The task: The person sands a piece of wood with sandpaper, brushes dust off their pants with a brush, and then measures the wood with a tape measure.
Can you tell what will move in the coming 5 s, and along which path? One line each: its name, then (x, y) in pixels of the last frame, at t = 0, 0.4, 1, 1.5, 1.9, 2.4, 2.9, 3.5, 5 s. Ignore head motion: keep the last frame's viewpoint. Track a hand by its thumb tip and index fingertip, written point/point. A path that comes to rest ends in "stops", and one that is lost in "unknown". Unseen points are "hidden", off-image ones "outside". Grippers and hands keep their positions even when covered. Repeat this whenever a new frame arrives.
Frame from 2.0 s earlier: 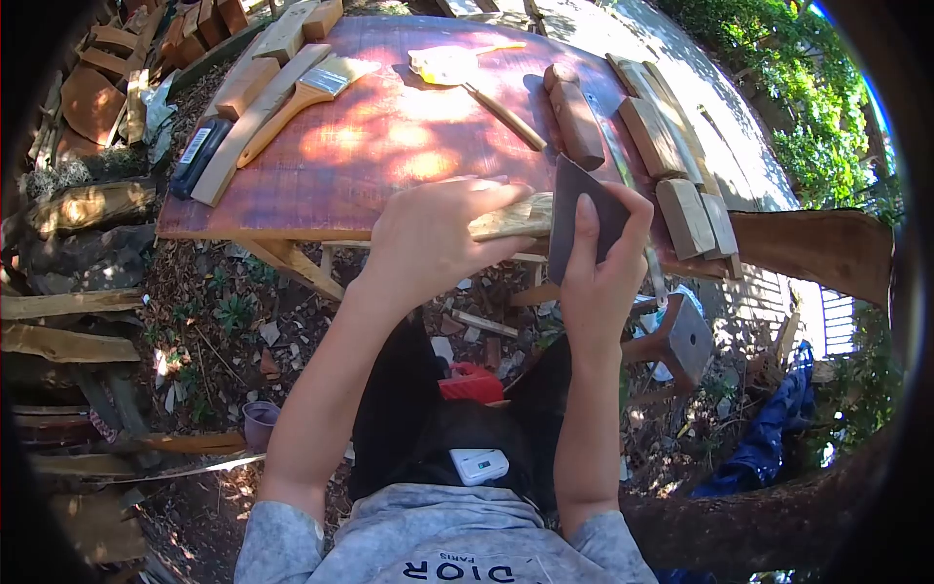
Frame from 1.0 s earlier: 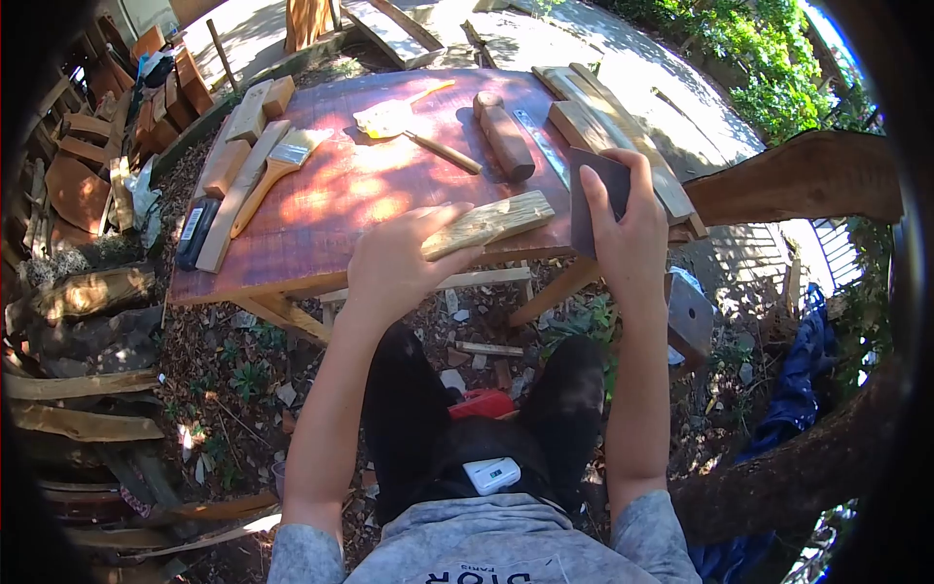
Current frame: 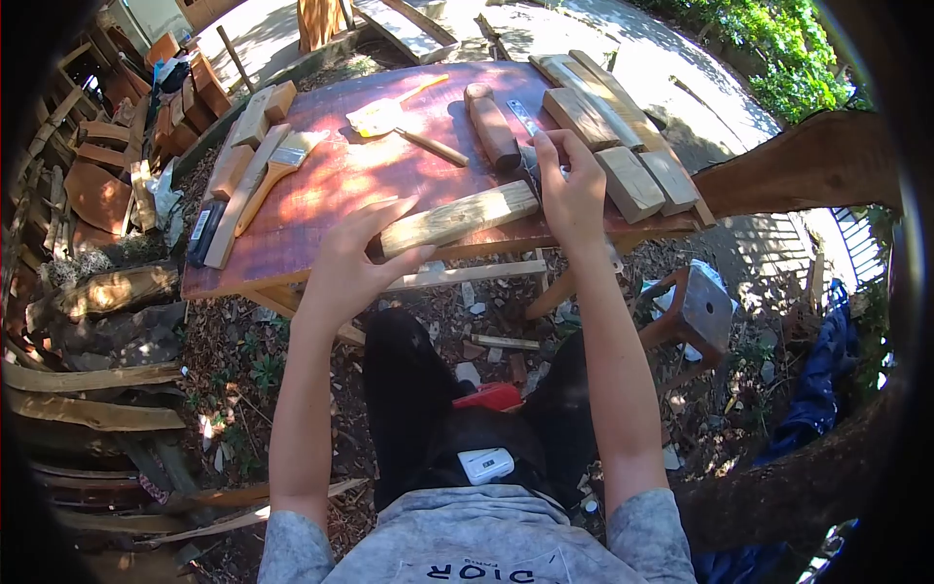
pale rectangular wood block: (458, 219) (456, 218) (442, 209) (437, 212) (424, 206) (418, 207) (399, 181) (307, 121) (320, 128)
paintbrush with orange handle: (274, 172) (274, 172) (274, 172) (274, 172) (274, 172) (274, 172) (274, 172) (274, 172) (472, 201)
left hand: (429, 256)/(410, 196) (406, 257)/(397, 207) (394, 259)/(384, 209) (390, 257)/(376, 207) (381, 252)/(364, 205) (382, 259)/(365, 215) (365, 237)/(335, 196) (300, 147)/(278, 133) (396, 210)/(370, 191)
right hand: (540, 136)/(541, 141) (545, 138)/(541, 145) (552, 135)/(540, 145) (549, 135)/(540, 141) (549, 137)/(540, 145) (543, 139)/(541, 144) (541, 140)/(536, 144) (537, 139)/(537, 147) (411, 213)/(424, 211)

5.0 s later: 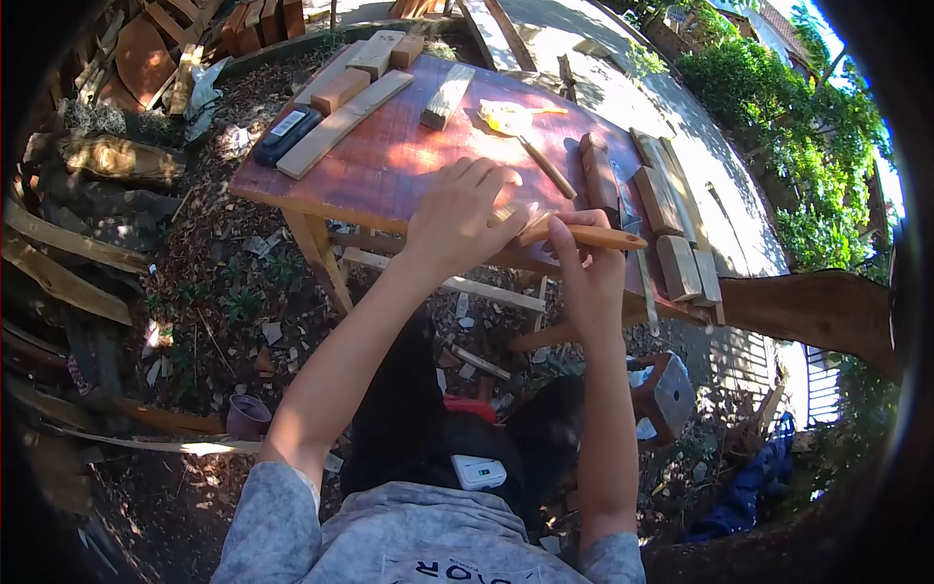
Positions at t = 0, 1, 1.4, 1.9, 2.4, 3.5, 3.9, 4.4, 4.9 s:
paintbrush with orange handle: (562, 231) (618, 253) (627, 287) (621, 290) (630, 294) (602, 437) (588, 470) (570, 504) (579, 469)
left hand: (524, 212)/(504, 183) (514, 206)/(502, 182) (513, 207)/(496, 168) (514, 209)/(495, 170) (514, 208)/(497, 170) (543, 291)/(557, 279) (586, 432)/(587, 428) (581, 454)/(583, 451) (549, 452)/(549, 447)
right hand: (553, 223)/(555, 226) (631, 240)/(623, 246) (639, 264)/(634, 281) (637, 266)/(646, 289) (640, 276)/(651, 306) (607, 427)/(610, 434) (601, 462)/(591, 466) (593, 496)/(582, 497) (597, 465)/(587, 467)

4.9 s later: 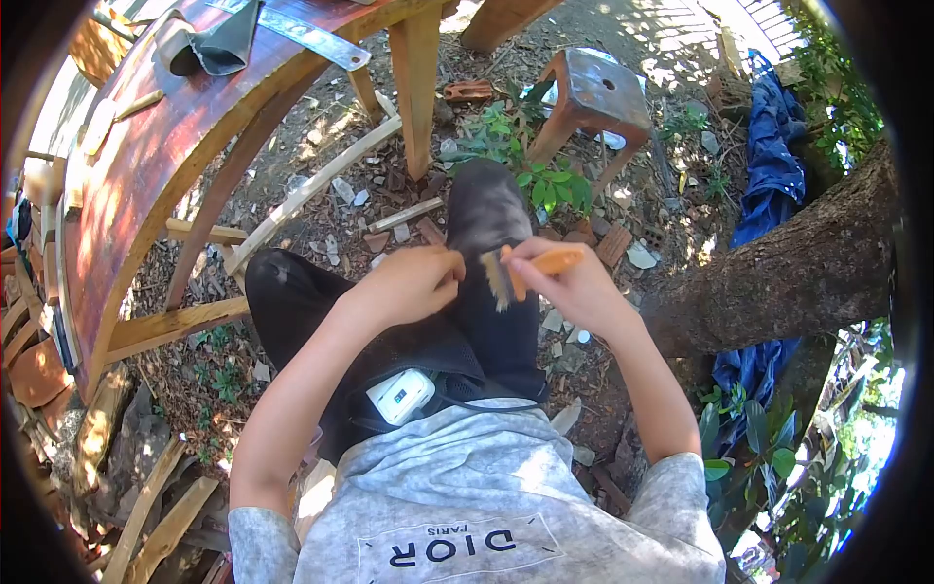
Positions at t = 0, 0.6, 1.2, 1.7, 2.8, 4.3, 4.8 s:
paintbrush with orange handle: (522, 270) (516, 202) (502, 196) (531, 145) (514, 127) (568, 188) (535, 198)
left hand: (452, 290)/(454, 281) (427, 333)/(424, 326) (435, 314)/(429, 298) (470, 304)/(466, 254) (478, 295)/(478, 233) (427, 167)/(426, 155) (440, 153)/(434, 149)
right hand: (510, 271)/(508, 276) (505, 194)/(502, 203) (499, 185)/(498, 193) (525, 136)/(518, 140) (512, 129)/(512, 129) (578, 168)/(554, 175) (541, 175)/(519, 184)

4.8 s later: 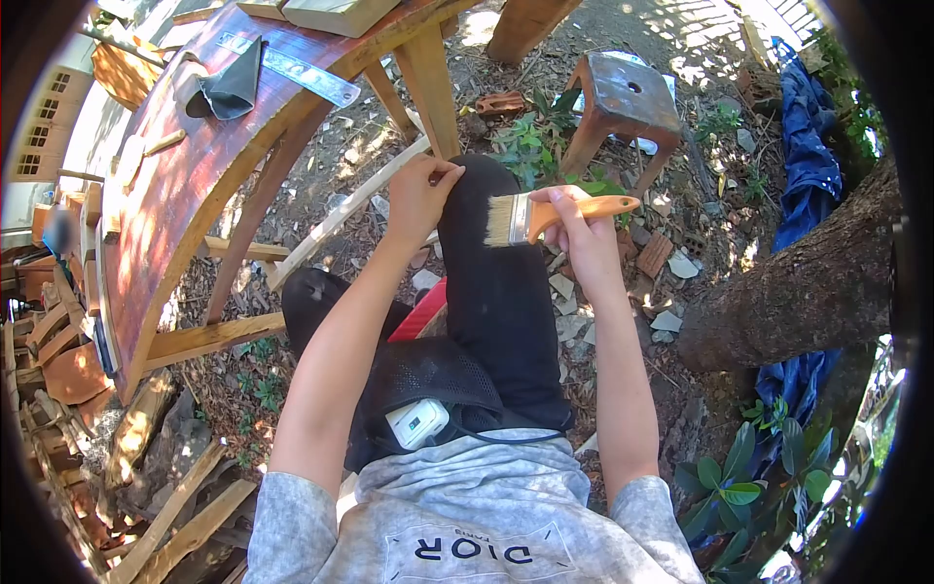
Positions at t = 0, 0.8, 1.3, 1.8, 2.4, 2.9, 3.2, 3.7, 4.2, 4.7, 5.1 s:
paintbrush with orange handle: (550, 215) (510, 219) (537, 145) (574, 211) (605, 254) (590, 325) (599, 347) (626, 375) (595, 257) (552, 179) (423, 198)
left hand: (460, 173)/(454, 169) (430, 180)/(420, 175) (434, 213)/(425, 190) (473, 227)/(466, 193) (459, 189)/(448, 174) (476, 179)/(452, 166) (539, 352)/(557, 328) (548, 368)/(554, 343) (491, 247)/(483, 209) (494, 259)/(473, 199) (431, 287)/(424, 249)
right hand: (555, 191)/(534, 201) (504, 211)/(500, 214) (517, 139)/(521, 134) (552, 211)/(558, 221) (599, 249)/(588, 240) (595, 312)/(588, 327) (596, 346)/(591, 348) (614, 372)/(618, 371) (589, 249)/(589, 240) (544, 180)/(550, 178) (428, 189)/(423, 191)

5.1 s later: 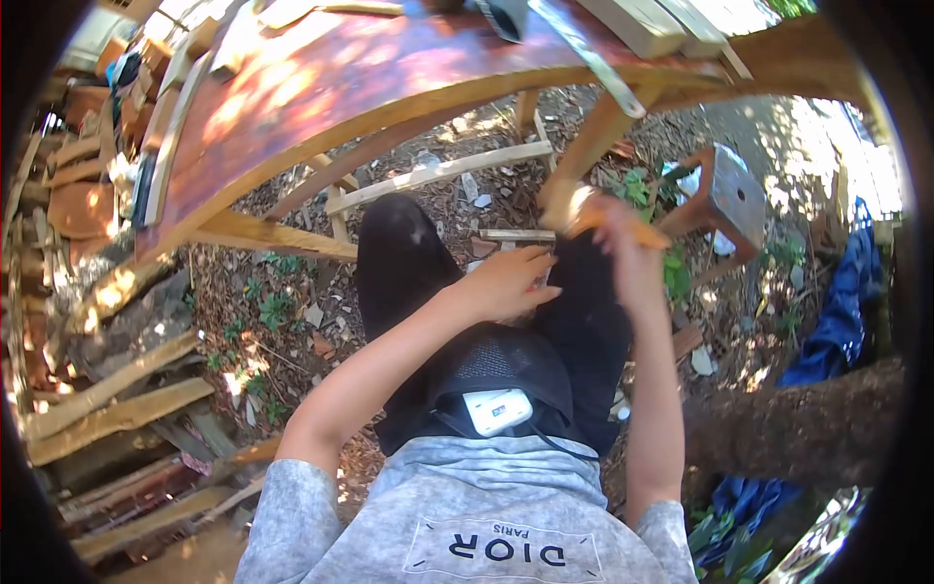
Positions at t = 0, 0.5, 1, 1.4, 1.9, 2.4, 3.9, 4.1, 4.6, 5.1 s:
paintbrush with orange handle: (594, 218) (355, 347) (317, 351) (300, 324) (323, 401) (321, 355) (417, 305) (402, 313) (406, 276) (387, 251)
left hand: (553, 295)/(554, 256) (318, 293)/(309, 284) (326, 307)/(330, 293) (315, 303)/(326, 291) (313, 311)/(321, 301) (324, 308)/(337, 298) (381, 278)/(359, 250) (375, 278)/(356, 253) (358, 277)/(356, 255) (354, 275)/(339, 256)
right hand: (607, 214)/(594, 211) (357, 343)/(359, 338) (316, 351)/(324, 342) (290, 334)/(309, 327) (310, 403)/(325, 388) (323, 381)/(335, 363) (404, 289)/(420, 293) (395, 302)/(402, 306) (400, 268)/(408, 269) (389, 239)/(397, 251)

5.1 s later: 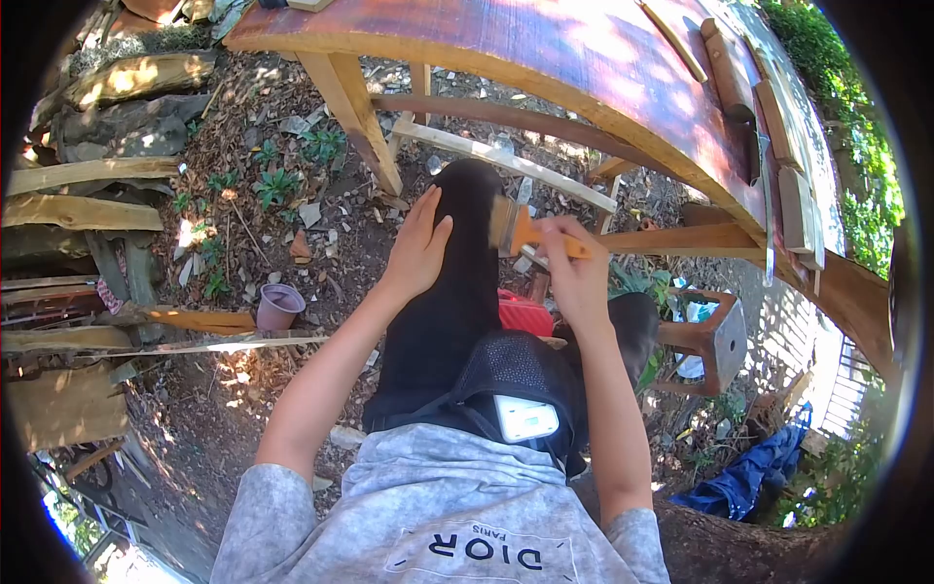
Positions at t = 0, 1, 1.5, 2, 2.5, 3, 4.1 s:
paintbrush with orange handle: (531, 234) (508, 215) (518, 196) (491, 192) (491, 169) (466, 170) (559, 281)
left hand: (447, 220)/(435, 190) (453, 223)/(443, 192) (443, 219)/(432, 198) (430, 219)/(424, 206) (435, 220)/(431, 208) (433, 217)/(407, 188) (474, 240)/(462, 209)
right hand: (546, 226)/(537, 239) (493, 249)/(501, 239) (498, 230)/(504, 214) (477, 216)/(490, 210) (503, 146)/(503, 164) (463, 146)/(481, 162) (572, 273)/(573, 274)

